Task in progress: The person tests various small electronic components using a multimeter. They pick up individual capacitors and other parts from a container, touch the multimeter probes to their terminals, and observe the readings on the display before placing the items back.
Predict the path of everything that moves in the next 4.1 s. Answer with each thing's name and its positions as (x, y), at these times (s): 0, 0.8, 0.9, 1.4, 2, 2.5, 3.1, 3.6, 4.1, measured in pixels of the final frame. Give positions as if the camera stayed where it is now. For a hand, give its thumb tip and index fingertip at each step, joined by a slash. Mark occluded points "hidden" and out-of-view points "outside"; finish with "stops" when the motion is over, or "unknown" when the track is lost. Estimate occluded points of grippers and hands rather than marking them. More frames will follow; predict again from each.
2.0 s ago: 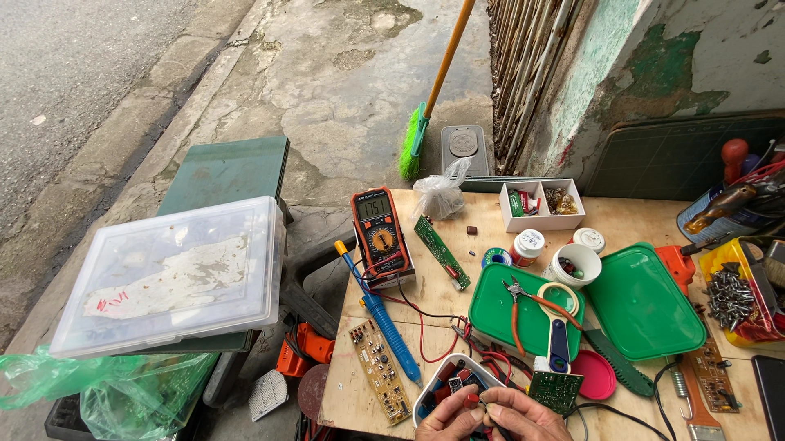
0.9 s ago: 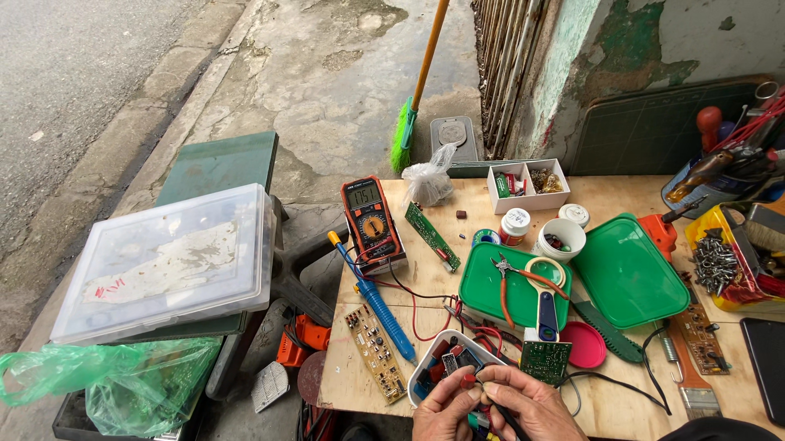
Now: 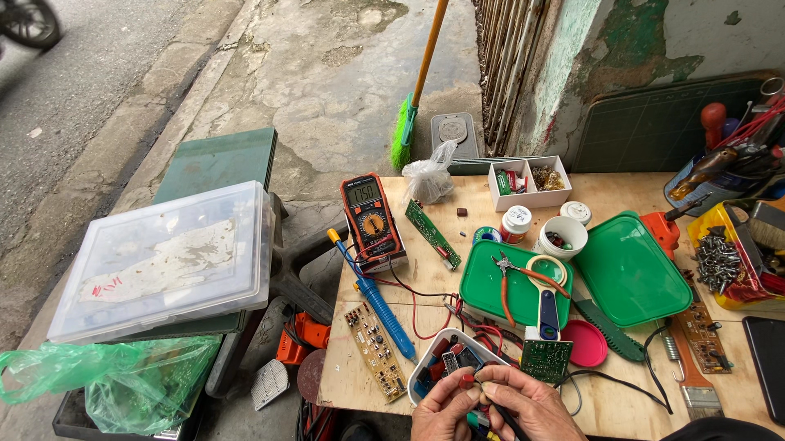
red multimeter probe: (494, 419) (495, 411) (520, 401) (519, 402) (521, 401) (517, 396) (521, 413) stops
black multimeter probe: (509, 420) (517, 424) (541, 417) (535, 415) (530, 414) (530, 409) (524, 393) stops
small red capacitor: (467, 380) (451, 371) (445, 382) hidden hidden hidden hidden hidden hidden
left hand: (480, 391)/(471, 369) (461, 385)/(458, 371) (440, 383)/(451, 377) (496, 431)/(481, 427) (483, 421)/(476, 411) (469, 400)/(472, 405) (482, 400)/(481, 402) stops
right hand: (486, 386)/(475, 378) (490, 424)/(492, 437) (514, 413)/(520, 432) (521, 418)/(517, 395) (524, 420)/(534, 405) (512, 410)/(525, 424) (493, 386)/(505, 418) (494, 385)/(498, 409) (498, 386)/(498, 405)

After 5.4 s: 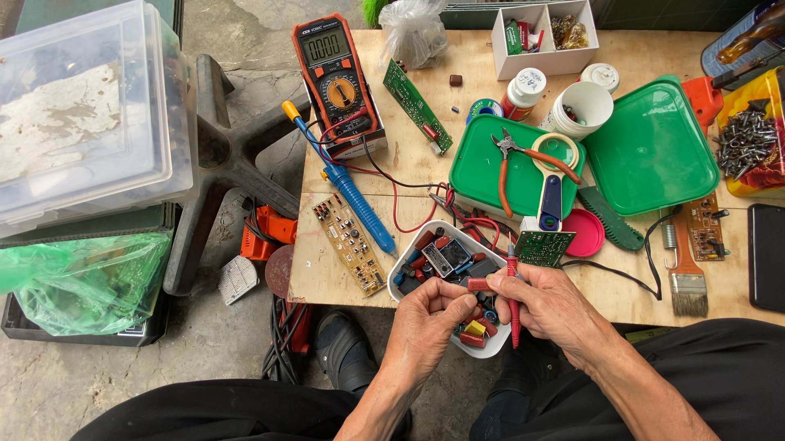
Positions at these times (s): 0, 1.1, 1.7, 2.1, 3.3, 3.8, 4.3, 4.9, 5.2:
left hand: (474, 298)/(471, 302) (479, 299)/(474, 302) (478, 301)/(473, 301) (479, 301)/(473, 302) (478, 298)/(482, 285) (477, 297)/(480, 286) stops
right hand: (488, 275)/(495, 302) (490, 274)/(491, 297) (489, 274)/(492, 299) (489, 274)/(484, 293) (489, 274)/(488, 292) (488, 275)/(486, 296) (487, 275)/(487, 297) (489, 273)/(481, 291) (488, 273)/(490, 300)

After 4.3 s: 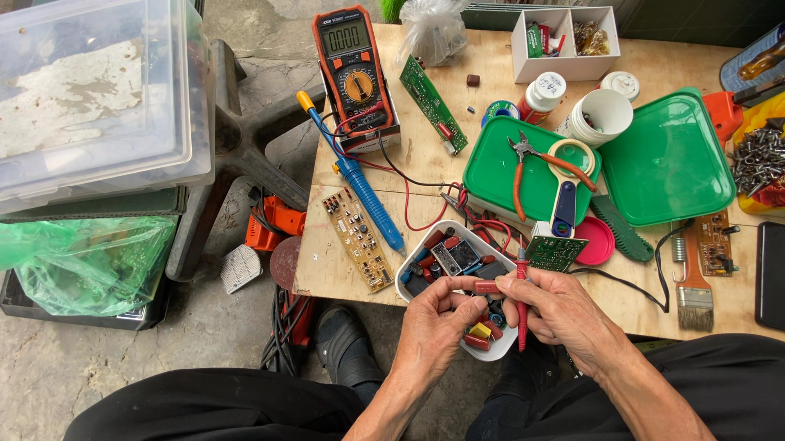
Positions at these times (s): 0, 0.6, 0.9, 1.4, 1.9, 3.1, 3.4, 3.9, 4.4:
red multimeter probe: (522, 309) (523, 308) (521, 308) (530, 301) (538, 302) (526, 310) (516, 309) (518, 307) (517, 298)
reddish-brown film capacitor: (487, 288) (487, 285) (485, 287) (446, 269) hidden hidden hidden hidden hidden
yellow box capacitor: (481, 331) (481, 331) (481, 331) (481, 331) (481, 331) (467, 282) (480, 285) stops
left hand: (485, 298)/(488, 288) (485, 298)/(488, 288) (483, 296)/(485, 285) (442, 279)/(449, 267) (476, 315)/(467, 322) (458, 280)/(459, 286) (470, 295)/(470, 286) (476, 290)/(480, 278) (473, 280)/(478, 266)
right hand: (498, 277)/(496, 299) (499, 276)/(490, 294) (498, 275)/(499, 303) (514, 271)/(494, 281) (515, 271)/(524, 311) (504, 281)/(504, 310) (495, 276)/(486, 301) (500, 277)/(489, 300) (494, 277)/(501, 316)

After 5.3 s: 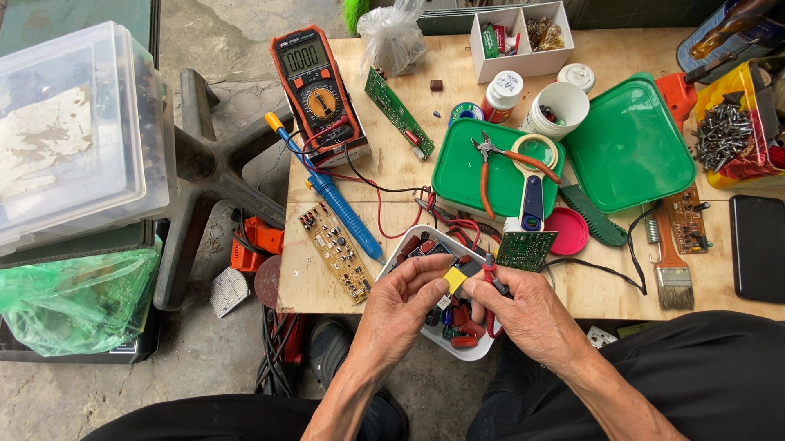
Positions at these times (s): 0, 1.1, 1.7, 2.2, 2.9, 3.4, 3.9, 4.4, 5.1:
red multimeter probe: (489, 298) (487, 302) (487, 302) (486, 296) (458, 303) (457, 301) (456, 298) (453, 299) (464, 303)
black multimeter probe: (500, 287) (498, 288) (497, 289) (496, 288) (474, 304) (474, 303) (471, 300) (467, 301) (459, 271)
yellow box capacitor: (454, 279) (451, 275) (451, 276) (453, 276) (418, 253) (419, 251) (420, 252) (415, 251) (423, 248)
left hand: (448, 282)/(453, 261) (446, 280)/(446, 251) (446, 280)/(447, 252) (444, 271)/(459, 274) (420, 261)/(425, 259) (422, 257)/(428, 252) (425, 257)/(424, 256) (421, 256)/(413, 258) (440, 259)/(421, 240)
right hand: (467, 284)/(474, 318) (463, 281)/(475, 323) (462, 285)/(469, 319) (463, 283)/(475, 319) (443, 300)/(461, 328) (445, 300)/(464, 323) (445, 296)/(457, 316) (443, 301)/(453, 317) (469, 273)/(453, 268)

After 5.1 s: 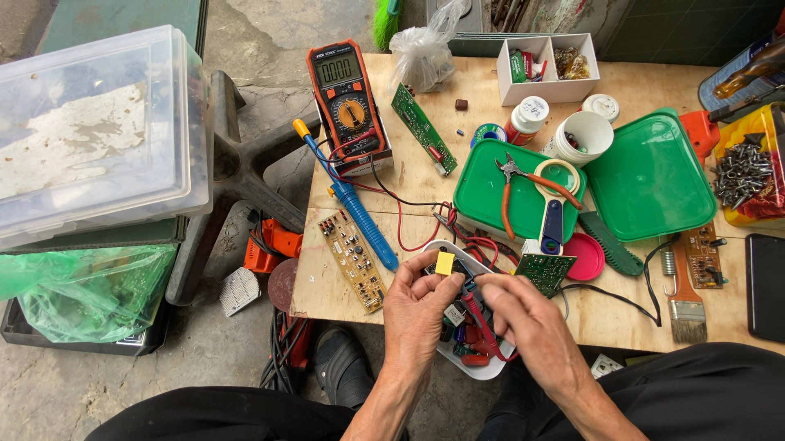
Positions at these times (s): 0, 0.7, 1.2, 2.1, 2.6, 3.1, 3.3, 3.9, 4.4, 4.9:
red multimeter probe: (481, 321) (491, 327) (490, 330) (470, 303) stops
black multimeter probe: (477, 289) (515, 287) (517, 287) hidden hidden hidden hidden hidden hidden hidden
yellow box capacitor: (444, 263) (468, 271) (470, 273) (456, 263) (453, 263) stops
left hand: (459, 275)/(440, 256) (477, 289)/(467, 257) (473, 292)/(472, 257) (460, 274)/(427, 242) (457, 272)/(424, 244) (458, 269)/(428, 246) stops
right hand: (488, 292)/(471, 286) (494, 287)/(481, 271) (494, 282)/(485, 278) (478, 273)/(476, 271) (470, 276)/(472, 276) stops

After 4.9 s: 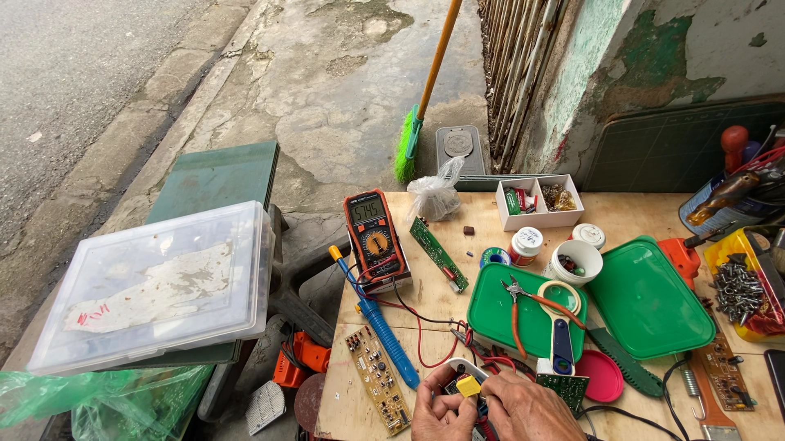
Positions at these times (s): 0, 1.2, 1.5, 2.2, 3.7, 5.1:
red multimeter probe: (487, 430) (487, 431) (488, 432) outside stops
left hand: (473, 395)/(452, 367) (474, 396)/(453, 368) (475, 395)/(452, 367) (473, 401)/(457, 373) (468, 410)/(466, 384) (468, 408)/(464, 386)
right hand: (489, 397)/(489, 399) (489, 398)/(491, 400) (492, 396)/(493, 398) (492, 398)/(492, 405) (488, 399)/(492, 415) (487, 400)/(491, 417)

